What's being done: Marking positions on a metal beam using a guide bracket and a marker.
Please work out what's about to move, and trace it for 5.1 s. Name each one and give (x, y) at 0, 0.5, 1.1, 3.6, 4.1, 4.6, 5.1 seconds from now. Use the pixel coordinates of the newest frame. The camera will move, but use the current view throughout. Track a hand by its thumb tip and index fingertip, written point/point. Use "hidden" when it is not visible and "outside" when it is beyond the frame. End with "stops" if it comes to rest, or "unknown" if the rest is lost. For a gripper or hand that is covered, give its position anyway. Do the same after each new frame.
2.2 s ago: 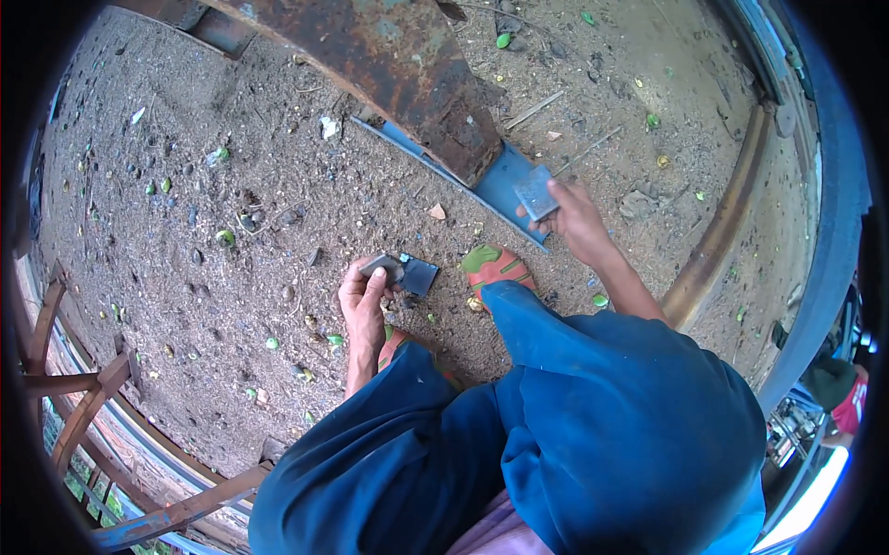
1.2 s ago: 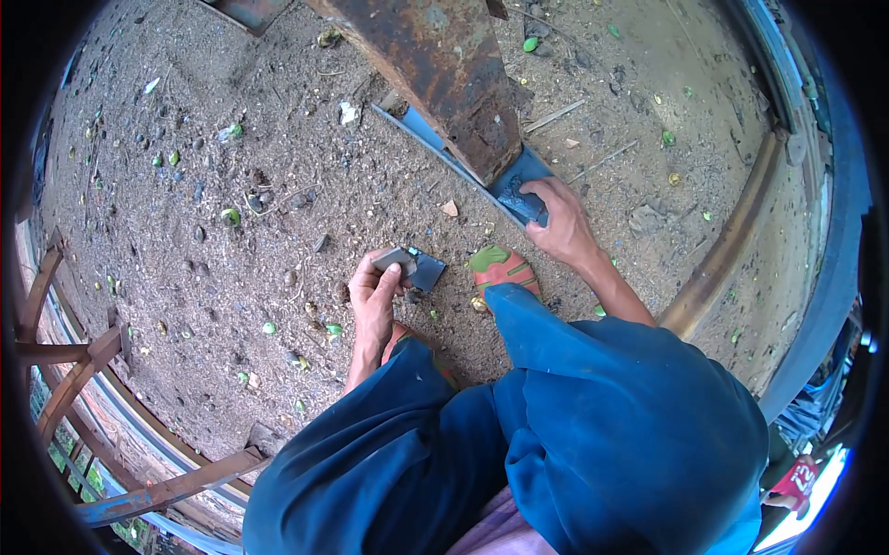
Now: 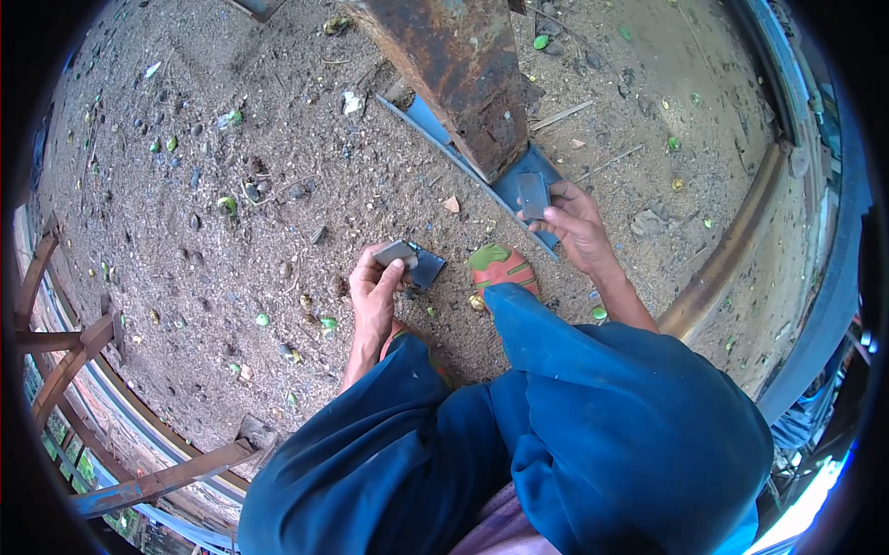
blue-grey rectangular metal plate: (532, 196) (525, 188) (511, 182) hidden hidden hidden hidden
small grey metal plate: (396, 257) (395, 257) (398, 253) (405, 247) (410, 202) (432, 224) (430, 237)
left hand: (398, 261)/(397, 247) (399, 261)/(397, 248) (405, 261)/(401, 245) (413, 252)/(412, 240) (418, 201)/(419, 198) (442, 228)/(442, 224) (443, 237)/(443, 232)
right hand: (548, 211)/(541, 189) (526, 213)/(530, 188) (517, 203)/(520, 181) (518, 185)/(507, 173) (516, 179)/(510, 163) (518, 168)/(511, 150) (535, 181)/(528, 163)

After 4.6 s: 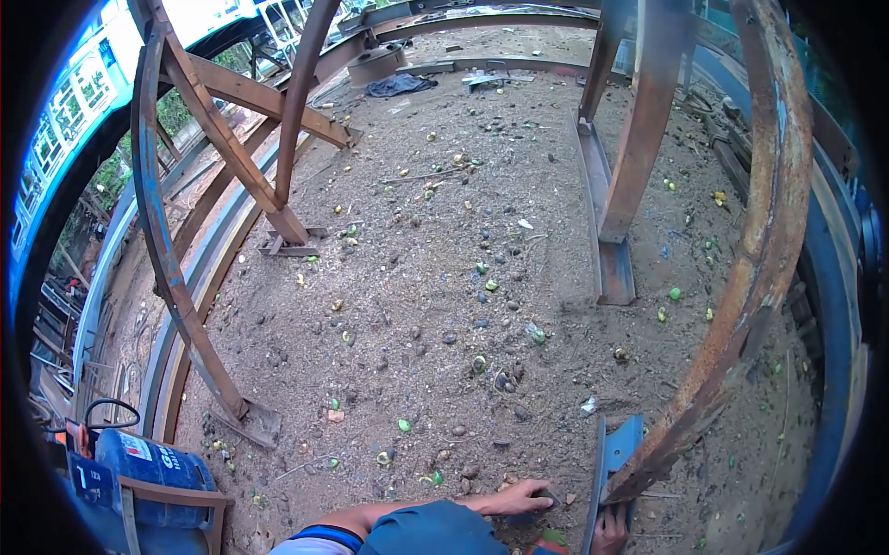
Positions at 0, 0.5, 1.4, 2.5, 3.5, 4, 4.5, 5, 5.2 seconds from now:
small grey metal plate: (547, 497) (538, 501) (533, 493) (521, 492) stops
left hand: (551, 503)/(550, 501) (546, 508)/(546, 505) (535, 496)/(539, 490) (525, 495)/(526, 492) stops
right hand: (610, 507)/(617, 495) (610, 521)/(616, 508) (603, 547)/(613, 537) (612, 514)/(597, 518) (611, 509)/(601, 520) (600, 506)/(623, 507) stops

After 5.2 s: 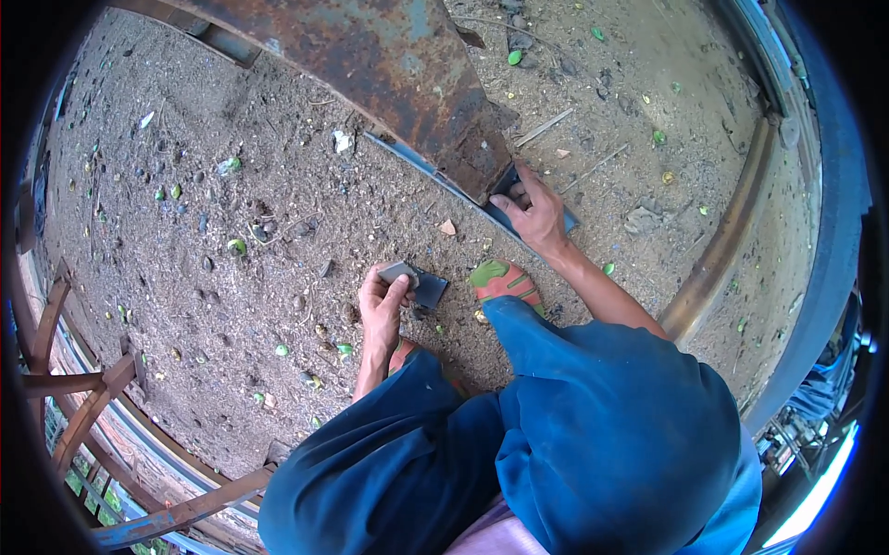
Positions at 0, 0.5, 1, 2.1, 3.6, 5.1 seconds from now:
right hand: (493, 203)/(516, 164) (494, 200)/(517, 161) (498, 200)/(517, 160) (499, 201)/(517, 164) (546, 191)/(550, 176) (497, 206)/(513, 164)

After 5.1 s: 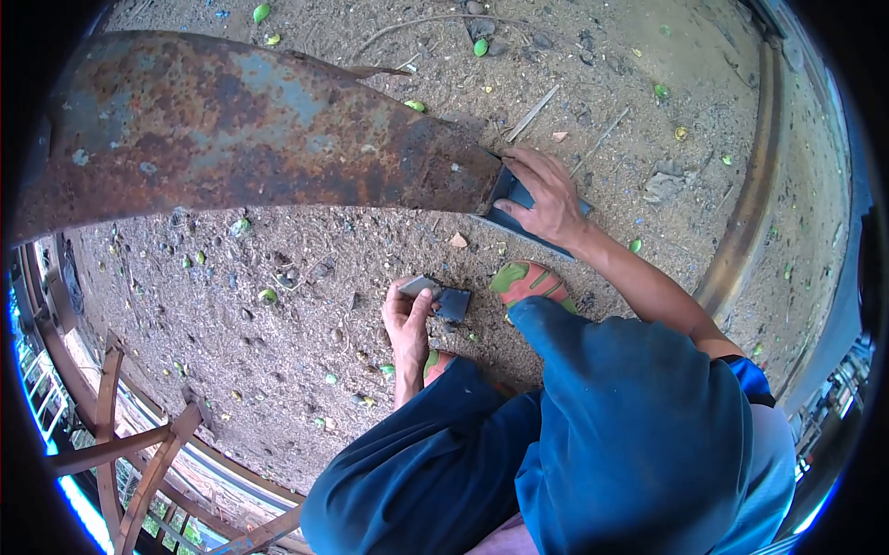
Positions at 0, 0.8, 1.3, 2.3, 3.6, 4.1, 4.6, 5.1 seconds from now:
small grey metal plate: (420, 287) (400, 301) (389, 315) (405, 312) (434, 286) (417, 292) stops
left hand: (426, 289)/(419, 280) (407, 304)/(401, 295) (400, 319)/(393, 309) (413, 315)/(406, 302) (440, 290)/(435, 280) (423, 296)/(413, 282) (423, 296)/(414, 283) (429, 299)/(421, 286)
right hand: (504, 207)/(510, 161) (504, 202)/(512, 156) (500, 198)/(507, 149) (510, 192)/(515, 146) (525, 178)/(524, 175) (532, 161)/(531, 159) (534, 146)/(529, 136) (517, 160)/(518, 156)

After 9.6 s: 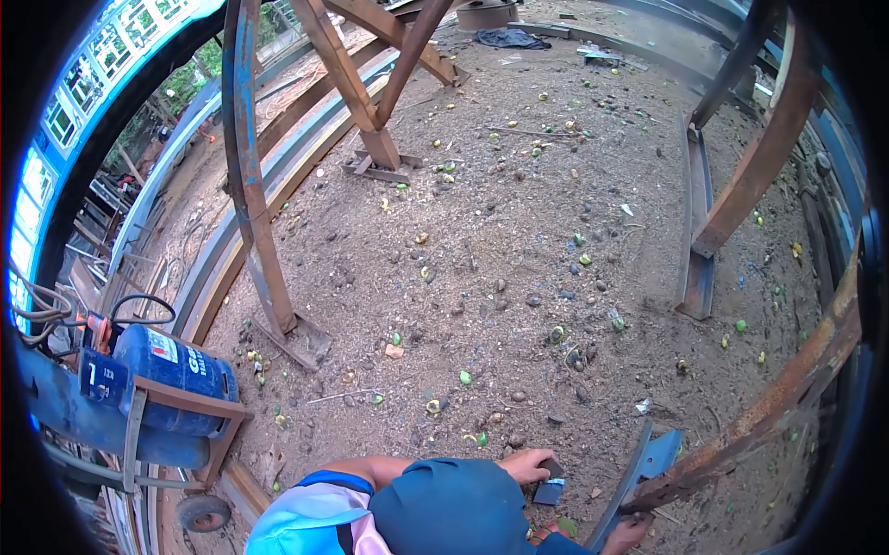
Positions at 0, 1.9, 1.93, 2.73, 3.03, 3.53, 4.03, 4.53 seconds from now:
small grey metal plate: (550, 468) (517, 331) (519, 319) (544, 303) stops
dark square metal plate with a light blue edge: (549, 491) (549, 491) (549, 491) hidden hidden hidden (573, 502) (597, 538)
left hand: (548, 475)/(557, 461) (527, 339)/(520, 325) (527, 333)/(518, 317) (533, 495)/(559, 489) (527, 500)/(548, 496) (514, 500)/(528, 500) (565, 503)/(578, 494) (590, 535)/(610, 530)
right hand: (636, 513)/(636, 509) (627, 516)/(622, 517) (628, 515)/(624, 516) (626, 516)/(623, 518) (625, 516)/(622, 518) (626, 513)/(625, 514) (599, 527)/(603, 523) (587, 540)/(596, 534)

